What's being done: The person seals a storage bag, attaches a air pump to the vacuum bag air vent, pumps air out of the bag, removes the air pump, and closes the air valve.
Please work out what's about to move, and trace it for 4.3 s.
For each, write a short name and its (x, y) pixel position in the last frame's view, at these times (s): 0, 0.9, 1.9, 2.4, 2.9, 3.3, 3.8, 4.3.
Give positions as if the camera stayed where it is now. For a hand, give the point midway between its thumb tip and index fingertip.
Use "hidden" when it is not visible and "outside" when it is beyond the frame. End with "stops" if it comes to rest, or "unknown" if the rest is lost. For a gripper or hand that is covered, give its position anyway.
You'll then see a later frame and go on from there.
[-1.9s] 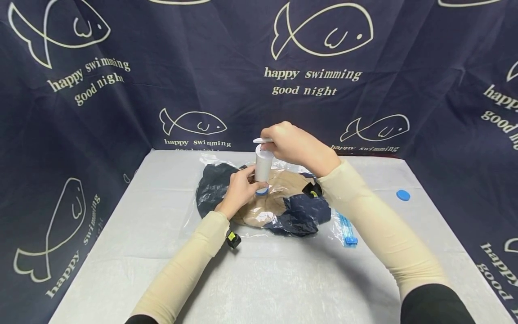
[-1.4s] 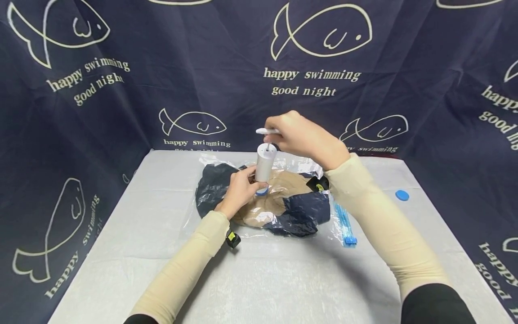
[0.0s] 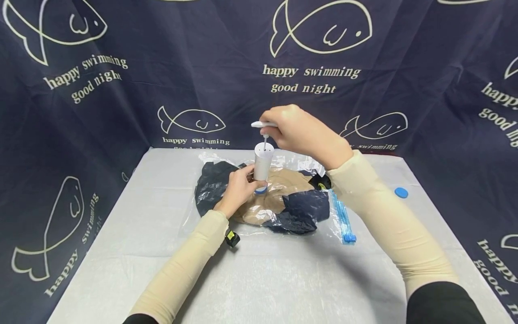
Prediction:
right hand: (268, 129) (266, 145) (265, 95) (269, 107) (267, 145) (265, 147) (268, 141) (272, 82)

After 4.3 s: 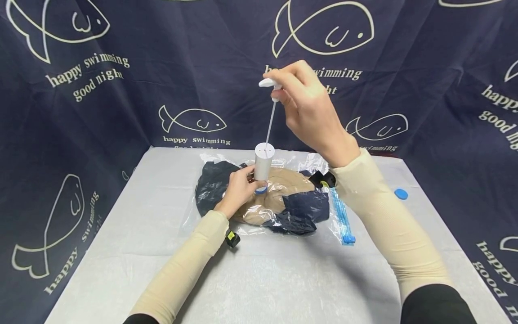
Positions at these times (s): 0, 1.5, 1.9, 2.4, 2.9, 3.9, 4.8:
right hand: (274, 82) (269, 136) (268, 89) (269, 126) (268, 147) (270, 117) (267, 129)

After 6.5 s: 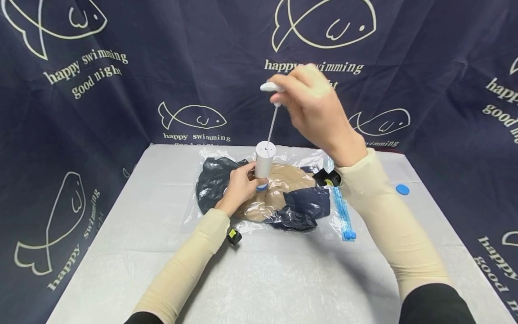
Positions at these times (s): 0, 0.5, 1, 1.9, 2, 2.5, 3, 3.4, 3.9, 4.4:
right hand: (275, 89) (271, 116) (269, 147) (265, 137) (265, 137) (264, 135) (267, 122) (270, 60) (271, 99) (269, 133)

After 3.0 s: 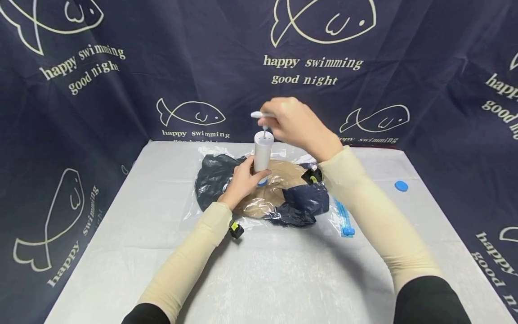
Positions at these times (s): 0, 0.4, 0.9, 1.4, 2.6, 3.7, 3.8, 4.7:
right hand: (266, 118) (269, 55) (271, 95) (268, 130) (271, 82) (268, 131) stops

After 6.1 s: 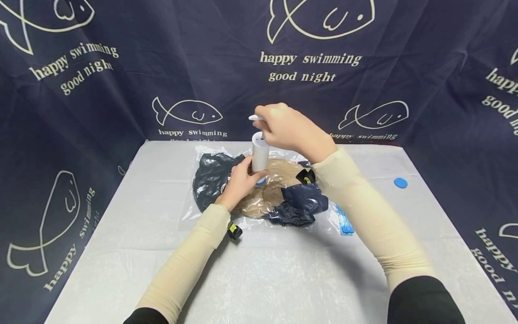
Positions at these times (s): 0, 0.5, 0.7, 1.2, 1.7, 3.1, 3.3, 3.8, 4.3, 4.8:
right hand: (265, 124) (263, 133) (262, 134) (264, 128) (262, 80) (263, 130) (263, 134) (262, 135) (261, 102) (262, 67)

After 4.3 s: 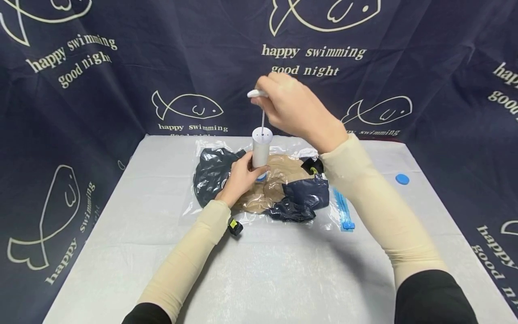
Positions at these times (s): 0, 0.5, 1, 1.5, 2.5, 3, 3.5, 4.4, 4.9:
right hand: (263, 96) (265, 60) (265, 112) (263, 129) (262, 95) (269, 51) (267, 105) (261, 131) (265, 115)

